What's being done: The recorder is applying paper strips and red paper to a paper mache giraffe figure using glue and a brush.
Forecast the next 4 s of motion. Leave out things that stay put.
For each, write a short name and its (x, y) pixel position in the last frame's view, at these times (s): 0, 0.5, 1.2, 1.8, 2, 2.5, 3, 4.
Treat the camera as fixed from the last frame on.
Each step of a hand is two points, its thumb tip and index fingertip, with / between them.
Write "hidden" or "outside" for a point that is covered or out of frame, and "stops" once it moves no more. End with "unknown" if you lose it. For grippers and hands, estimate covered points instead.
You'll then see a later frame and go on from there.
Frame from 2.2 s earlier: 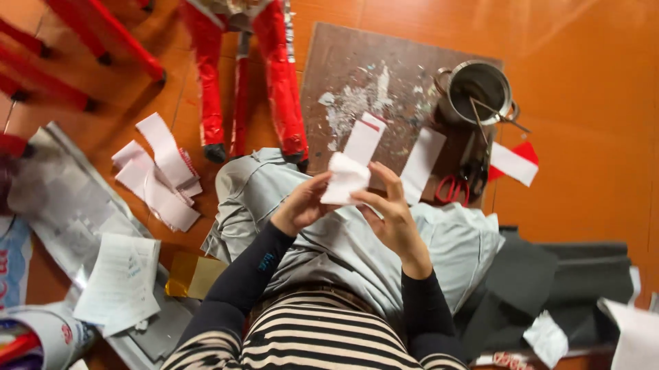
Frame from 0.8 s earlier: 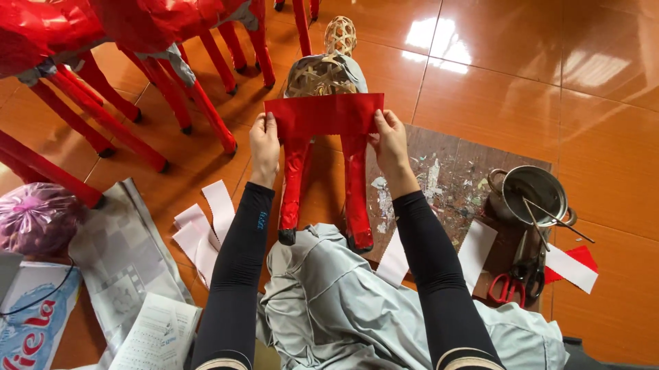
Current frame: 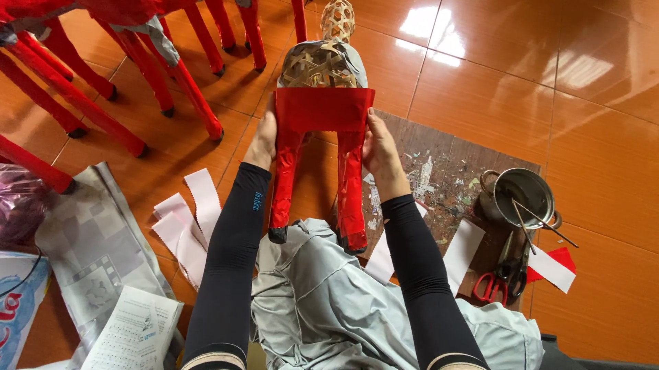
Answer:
red paper strip with white back: (382, 257) (382, 257) (382, 257) (405, 227) (410, 224) (410, 216) (401, 223) (400, 222)
wooden glue brush: (523, 225) (523, 225) (523, 225) (523, 225) (523, 225) (523, 225) (551, 207) (442, 216)
left hand: (270, 94)/(296, 95) (269, 97)/(297, 96) (279, 105)/(307, 106) (313, 258)/(330, 256) (374, 240)/(378, 236) (385, 237)/(391, 230) (383, 241)/(385, 226) (386, 239)/(386, 238)
right hand: (374, 111)/(362, 108) (378, 123)/(383, 104) (380, 128)/(369, 113) (388, 254)/(395, 244) (396, 246)/(397, 243) (400, 256)/(404, 246) (538, 238)/(546, 220) (456, 245)/(452, 237)

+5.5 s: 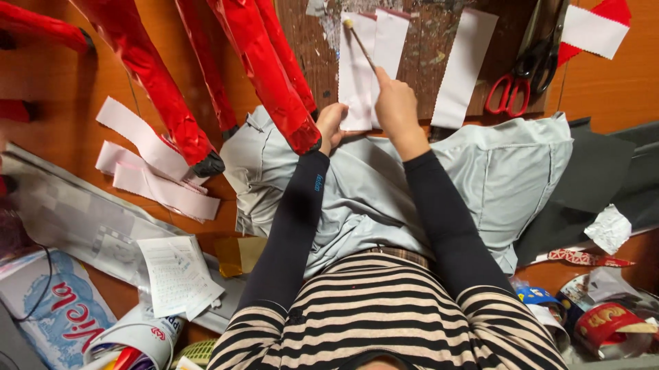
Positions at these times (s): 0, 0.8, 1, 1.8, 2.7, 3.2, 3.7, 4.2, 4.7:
red paper strip with white back: (356, 72) (357, 66) (340, 68) (238, 64) outside outside outside outside outside
wooden glue brush: (364, 51) outside stops
left hand: (347, 106)/(352, 103) (337, 120)/(347, 106) (325, 112)/(327, 106) (159, 100)/(148, 98) outside outside outside outside outside
right hand: (389, 92)/(380, 68) (431, 39)/(430, 23) (507, 2)/outside outside outside outside outside outside outside

